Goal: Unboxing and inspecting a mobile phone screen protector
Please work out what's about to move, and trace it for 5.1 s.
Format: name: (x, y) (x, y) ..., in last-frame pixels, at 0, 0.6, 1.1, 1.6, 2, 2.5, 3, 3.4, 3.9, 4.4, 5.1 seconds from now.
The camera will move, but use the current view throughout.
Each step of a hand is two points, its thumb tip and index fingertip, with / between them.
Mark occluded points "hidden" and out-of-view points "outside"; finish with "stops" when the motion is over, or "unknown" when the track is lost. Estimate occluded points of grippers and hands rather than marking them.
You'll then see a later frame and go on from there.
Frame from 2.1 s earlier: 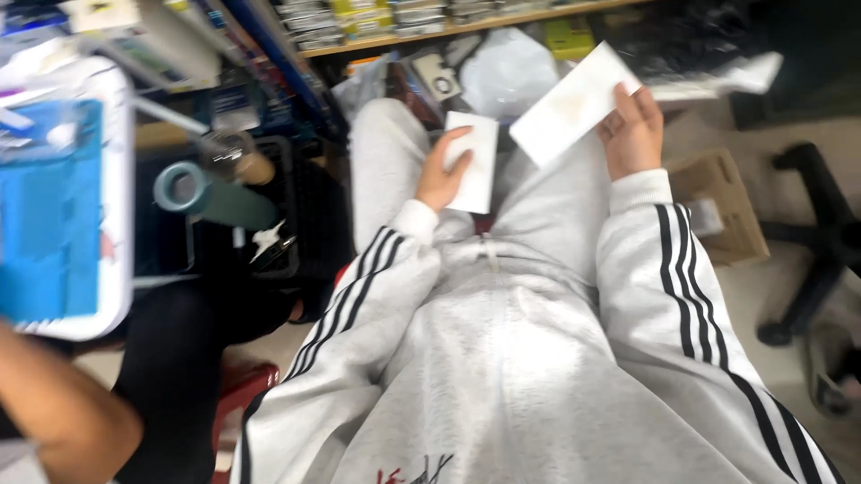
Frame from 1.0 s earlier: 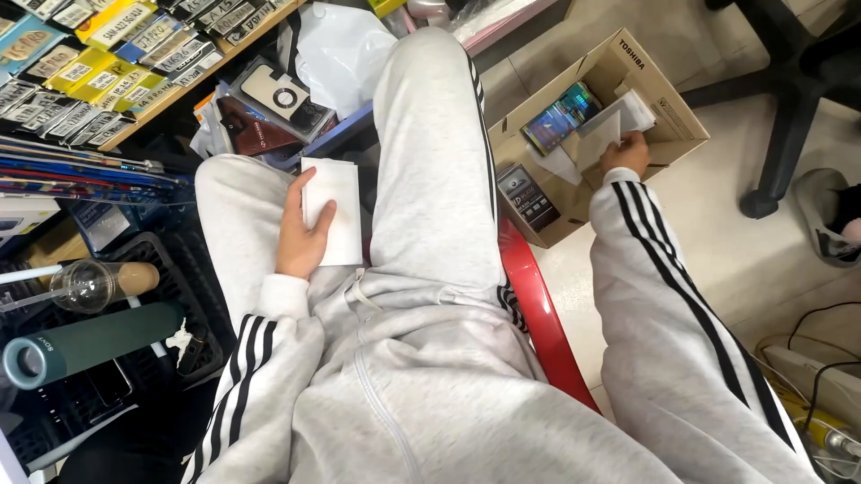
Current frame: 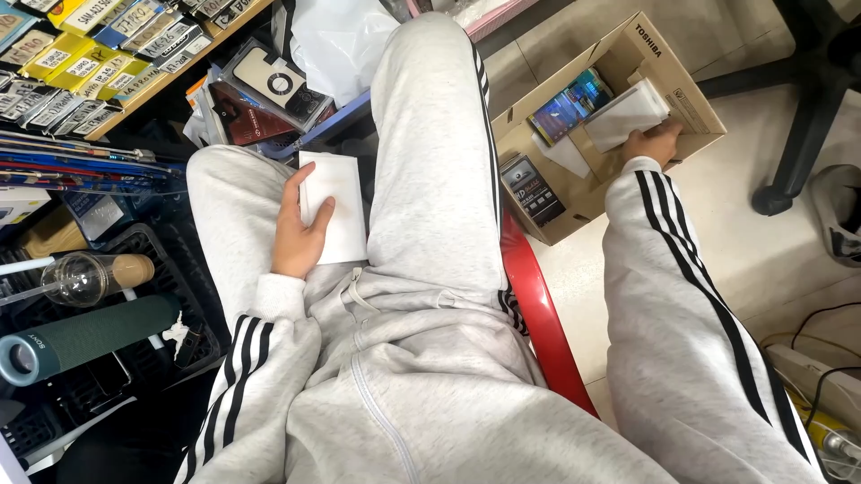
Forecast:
white paper sleeve: (332, 207) (313, 203) (328, 186) (328, 202) (317, 212) (322, 188) (340, 180) (329, 195) (321, 211) (314, 216) (314, 211)
white paper sleeve: hidden hidden (285, 199) (281, 180) hidden hidden hidden hidden (275, 177) (268, 183) (265, 179)
screen protector with gold logo: hidden hidden hidden hidden (324, 130) (360, 94) (342, 114) (324, 132) (324, 142) (316, 149) (310, 150)
left hand: (329, 196)/(311, 160) (308, 195)/(271, 164) (292, 192)/(284, 168) (306, 200)/(323, 190) (306, 202)/(321, 196) (299, 187)/(324, 171) (315, 173)/(325, 151) (312, 186)/(317, 171) (301, 196)/(308, 184) (289, 200)/(303, 186) (289, 196)/(297, 180)
right hand: (638, 133)/(663, 123) (480, 51)/(479, 48) (339, 138)/(335, 119) (338, 142)/(338, 146) (334, 126)/(340, 124) (377, 80)/(367, 67) unknown

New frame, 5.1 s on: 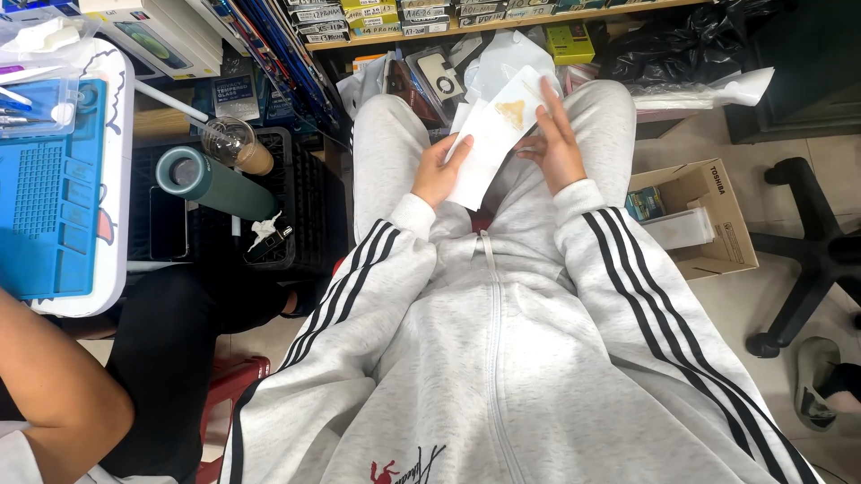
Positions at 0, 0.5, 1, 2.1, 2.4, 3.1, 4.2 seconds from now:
white paper sleeve: (461, 118) (451, 117) (459, 118) (466, 121) (464, 121) (463, 119) (444, 116)
screen protector with gold logo: (510, 113) (498, 98) (510, 107) (519, 114) (516, 114) (513, 115) (492, 98)
right hand: (534, 108)/(534, 82) (502, 137)/(485, 140) (502, 135)/(491, 109) (514, 122)/(526, 87) (499, 134)/(486, 119) (533, 110)/(536, 81) (500, 139)/(488, 120)

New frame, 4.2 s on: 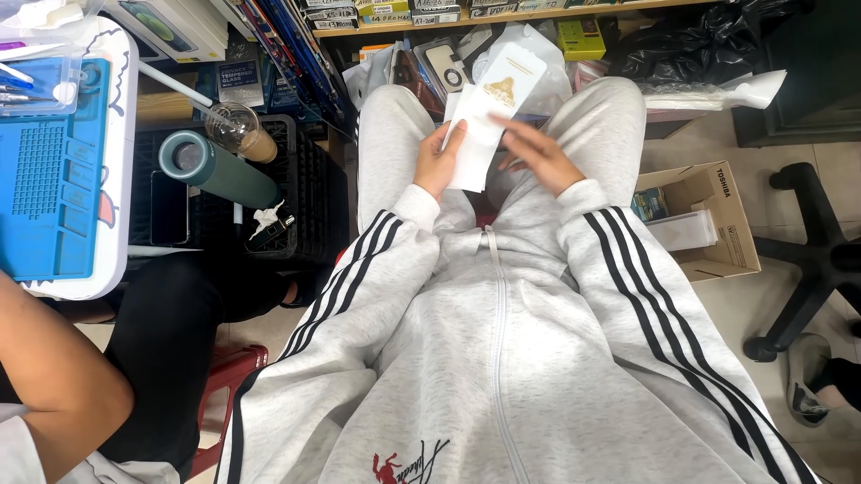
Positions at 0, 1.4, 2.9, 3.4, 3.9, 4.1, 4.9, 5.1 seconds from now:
white paper sleeve: (474, 142) (483, 157) (484, 172) (485, 173) (485, 172) (484, 171) (661, 104) (750, 157)
white paper sleeve: (452, 108) (470, 114) (478, 118) (477, 118) (477, 117) (477, 115) (480, 151) (482, 152)
screen protector with gold logo: (502, 91) (522, 110) (556, 89) (528, 105) (512, 128) (504, 124) hidden hidden
left hand: (468, 122)/(470, 120) (485, 133)/(488, 129) (488, 144)/(491, 144) (489, 142)/(494, 144) (487, 140)/(487, 156) (487, 138)/(491, 142) (474, 136)/(493, 137) (478, 141)/(496, 143)
right hand: (508, 133)/(497, 113) (498, 141)/(485, 123) (554, 101)/(558, 88) (524, 116)/(527, 97) (538, 112)/(538, 92) (527, 117)/(521, 107) (700, 99)/(704, 99) (781, 169)/(783, 175)

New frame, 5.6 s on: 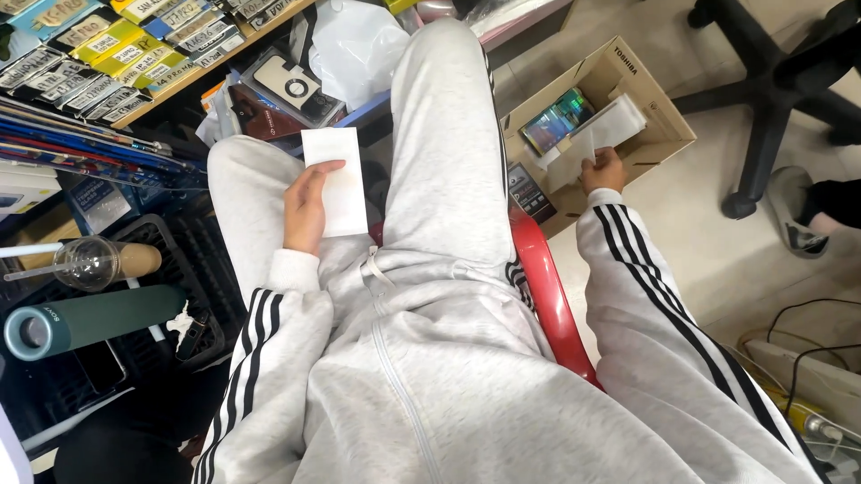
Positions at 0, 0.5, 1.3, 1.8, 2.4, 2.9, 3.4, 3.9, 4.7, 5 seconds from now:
white paper sleeve: (576, 159) (598, 136) (593, 137) (601, 132) (589, 152) stops
white paper sleeve: (335, 181) (340, 186) (340, 185) (326, 183) (327, 189) (339, 192) (326, 202) (324, 193) (330, 203) (327, 201)
screen protector with gold logo: hidden hidden hidden hidden hidden hidden (327, 137) (369, 82) (332, 135) (326, 133)
left hand: (321, 171)/(342, 163) (329, 176)/(347, 167) (329, 174)/(347, 170) (322, 176)/(330, 159) (324, 183)/(310, 168) (333, 189)/(330, 172) (318, 191)/(324, 191) (311, 183)/(319, 181) (318, 189)/(323, 178) (313, 184)/(317, 172)
right hand: (586, 161)/(594, 153) (604, 148)/(607, 142) (603, 148)/(603, 145) (618, 138)/(638, 129) (382, 94)/(373, 93) (349, 134)/(345, 140) (332, 134)/(336, 136) (395, 75)/(391, 64) (344, 117)/(355, 79) (304, 162)/(288, 135)

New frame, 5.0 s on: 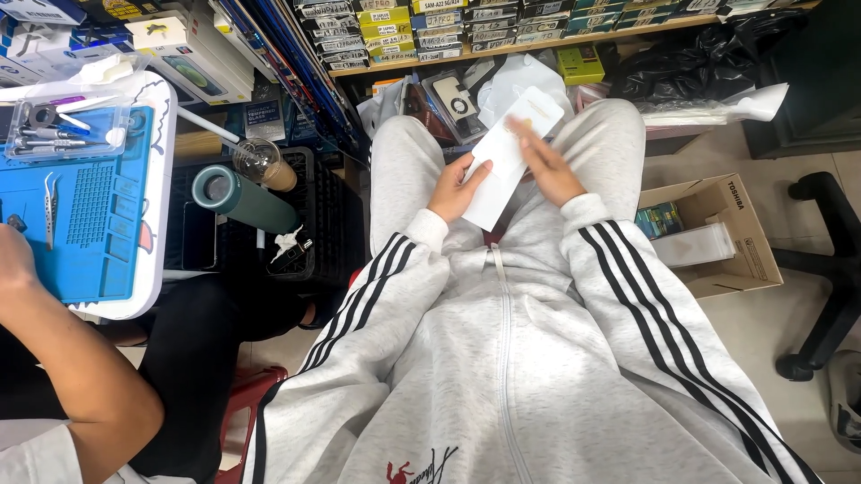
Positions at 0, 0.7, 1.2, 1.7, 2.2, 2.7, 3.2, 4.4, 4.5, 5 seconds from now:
white paper sleeve: (492, 180) (493, 182) (497, 183) (496, 181) (490, 176) (477, 167) (497, 182) stops
screen protector with gold logo: (525, 129) (525, 131) (533, 134) (530, 132) (519, 124) (496, 113) (529, 133) stops
left hand: (493, 162)/(495, 156) (496, 164)/(497, 157) (499, 167)/(500, 158) (495, 164)/(496, 154) (490, 157)/(489, 151) (475, 152)/(475, 146) (491, 166)/(496, 154) stops
right hand: (520, 137)/(508, 116) (514, 144)/(505, 125) (542, 123)/(552, 93) (537, 126)/(544, 95) (524, 135)/(517, 113) (494, 170)/(477, 157) (539, 128)/(556, 94) (507, 153)/(498, 134) (523, 137)/(523, 109) (506, 158)/(493, 141)

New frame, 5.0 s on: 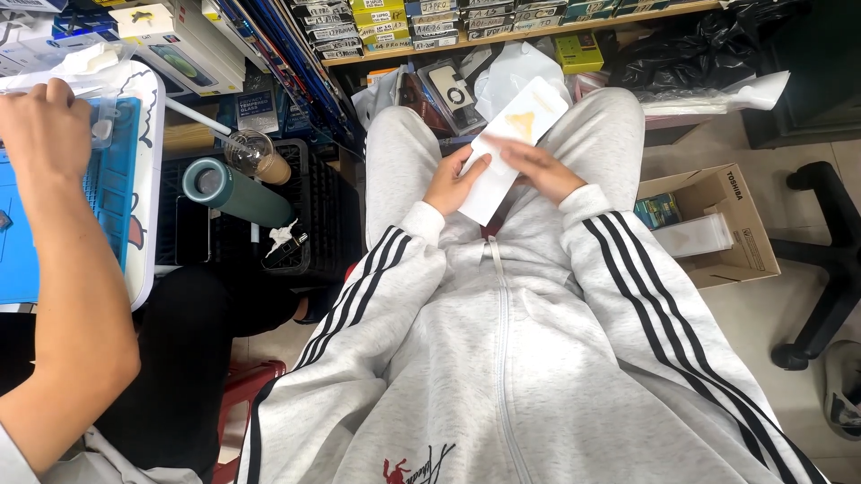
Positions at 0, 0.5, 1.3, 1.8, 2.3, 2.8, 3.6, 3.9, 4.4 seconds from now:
white paper sleeve: (490, 175) (485, 172) (478, 164) (476, 160) (492, 174) (495, 177) (494, 174) (494, 181) (486, 185)
screen protector with gold logo: (523, 121) (516, 119) (502, 108) (496, 103) (521, 119) (527, 125) (527, 116) (521, 121) (565, 98)
left hand: (492, 155)/(493, 145) (490, 150)/(491, 145) (479, 145)/(482, 141) (476, 144)/(476, 135) (489, 156)/(492, 143) (496, 160)/(497, 147) (495, 158)/(495, 150) (497, 160)/(498, 157) (487, 157)/(489, 161)
right hand: (503, 149)/(490, 132) (499, 152)/(487, 130) (493, 161)/(477, 143) (496, 158)/(479, 151) (523, 127)/(537, 92) (539, 115)/(550, 84) (539, 115)/(551, 100) (523, 124)/(519, 118) (572, 102)/(568, 96)

